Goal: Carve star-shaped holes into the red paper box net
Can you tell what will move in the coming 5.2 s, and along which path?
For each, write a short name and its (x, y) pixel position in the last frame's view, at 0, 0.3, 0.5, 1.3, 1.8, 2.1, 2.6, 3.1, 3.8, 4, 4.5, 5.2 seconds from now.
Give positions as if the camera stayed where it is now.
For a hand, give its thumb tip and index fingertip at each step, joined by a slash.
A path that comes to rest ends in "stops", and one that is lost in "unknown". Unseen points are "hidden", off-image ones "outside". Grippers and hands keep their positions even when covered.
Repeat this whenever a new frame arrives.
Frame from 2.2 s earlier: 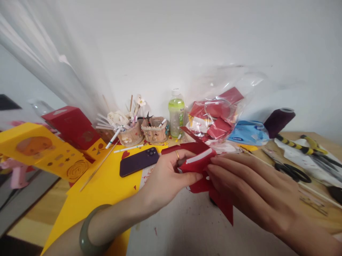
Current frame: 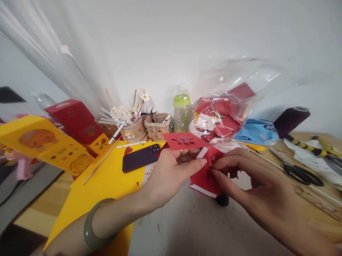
red paper box net: (202, 160) (203, 165) (202, 165) (211, 166) (210, 171) (209, 177) (206, 181) (206, 181) (204, 183) (202, 183) stops
left hand: (209, 159)/(210, 153) (209, 159)/(211, 157) (208, 159)/(209, 156) (201, 143)/(203, 135) (204, 171)/(211, 140) (209, 165)/(211, 142) (210, 166)/(209, 146) (211, 165)/(207, 151) (213, 164)/(205, 156) (213, 165)/(203, 154) (207, 153)/(204, 149) (199, 145)/(199, 137)
right hand: (216, 169)/(216, 174) (217, 170)/(216, 176) (215, 174)/(211, 175) (217, 157)/(210, 156) (224, 174)/(210, 168) (229, 165)/(216, 147) (221, 164)/(211, 149) (220, 166)/(209, 154) (217, 166)/(207, 156) (215, 168)/(206, 156) (214, 166)/(207, 154) (222, 159)/(219, 166)

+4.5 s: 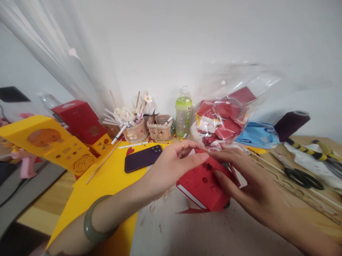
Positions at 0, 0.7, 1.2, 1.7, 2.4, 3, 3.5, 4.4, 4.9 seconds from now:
red paper box net: (204, 183) (203, 184) (201, 190) (201, 187) (205, 178) (205, 178) (204, 180) (206, 184) (206, 171)
left hand: (209, 154)/(206, 150) (202, 147)/(201, 139) (208, 163)/(204, 153) (202, 165)/(207, 148) (194, 148)/(198, 138) (196, 155)/(193, 150) (199, 158)/(194, 155) (201, 166)/(200, 160) (202, 163)/(205, 153)
right hand: (216, 168)/(209, 156) (223, 161)/(221, 167) (217, 163)/(216, 173) (218, 160)/(216, 168) (228, 154)/(227, 162) (226, 153)/(225, 160) (224, 153)/(223, 161) (222, 155)/(221, 162) (231, 149)/(230, 157)

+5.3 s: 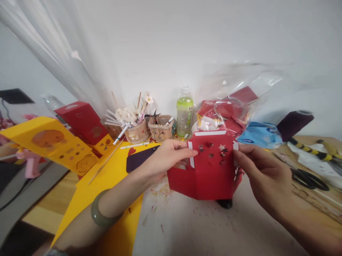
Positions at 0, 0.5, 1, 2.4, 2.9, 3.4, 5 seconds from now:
red paper box net: (208, 169) (208, 171) (207, 173) (208, 177) (229, 184) (218, 170) (174, 168)
left hand: (199, 152)/(200, 156) (201, 156)/(198, 158) (204, 167)/(204, 159) (205, 176)/(210, 163) (201, 176)/(204, 185) (186, 168)/(193, 178) (177, 204)/(183, 194)
right hand: (233, 151)/(231, 156) (231, 152)/(228, 157) (229, 153)/(228, 159) (233, 151)/(230, 156) (255, 189)/(242, 184) unknown

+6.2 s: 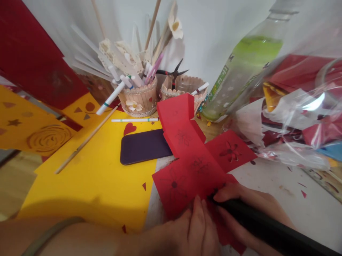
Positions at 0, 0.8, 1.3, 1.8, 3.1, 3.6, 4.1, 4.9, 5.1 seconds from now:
red paper box net: (197, 169) (186, 167) (185, 164) (186, 162) (185, 162) (186, 163) (186, 163) (183, 181) (182, 177)
black electric carving pen: (270, 230) (330, 216) (319, 240) (265, 224) (244, 220) (248, 213) (262, 215) (287, 236) (273, 225)
left hand: (211, 239)/(213, 215) (217, 194)/(210, 191) (203, 206)/(207, 195) (206, 206)/(210, 197) (198, 197)/(207, 193) (198, 199)/(209, 194) (200, 200)/(207, 192) (208, 206)/(217, 192) (209, 206)/(217, 192)
right hand: (219, 203)/(217, 204) (230, 194)/(228, 194) (230, 191)/(230, 188) (221, 195)/(223, 190) (222, 201)/(224, 205) (232, 199)/(233, 195) (236, 196)/(238, 198) (230, 195)/(234, 194) (230, 194)/(233, 193)

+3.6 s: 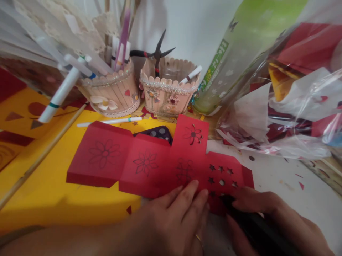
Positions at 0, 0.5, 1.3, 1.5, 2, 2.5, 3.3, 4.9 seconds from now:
red paper box net: (180, 169) (180, 169) (178, 193) (176, 190) (171, 190) (171, 191) (172, 192) (170, 192)
black electric carving pen: (259, 231) (274, 229) outside (291, 245) (266, 231) (262, 232) (334, 235) hidden
left hand: (199, 218)/(209, 205) (200, 219)/(207, 202) (210, 225)/(218, 201) (213, 228)/(218, 202) (208, 227)/(218, 201) (206, 224)/(217, 201) (213, 233)/(220, 209) (192, 241)/(202, 239)
right hand: (237, 210)/(239, 209) (241, 205)/(244, 208) (234, 205)/(241, 206) (233, 204)/(238, 205) (234, 203)/(237, 210) (233, 205)/(238, 212) (273, 198)/(282, 198) unknown

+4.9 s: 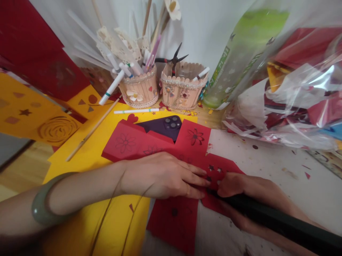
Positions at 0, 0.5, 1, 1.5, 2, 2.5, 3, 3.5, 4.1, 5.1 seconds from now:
red paper box net: (179, 162) (179, 165) (179, 166) (179, 165) (179, 165) (180, 165) (180, 165) (180, 165) (181, 165) (185, 168)
black electric carving pen: hidden (282, 230) (278, 225) (279, 215) (272, 220) (265, 225) (259, 230) (285, 209) (288, 218) outside
left hand: (194, 191)/(203, 199) (193, 192)/(204, 198) (193, 192)/(203, 198) (191, 194)/(203, 197) (194, 194)/(202, 197) (195, 194)/(202, 196) (195, 194)/(203, 196) (193, 193)/(203, 196) (193, 195)/(203, 194) (210, 198)/(210, 194)

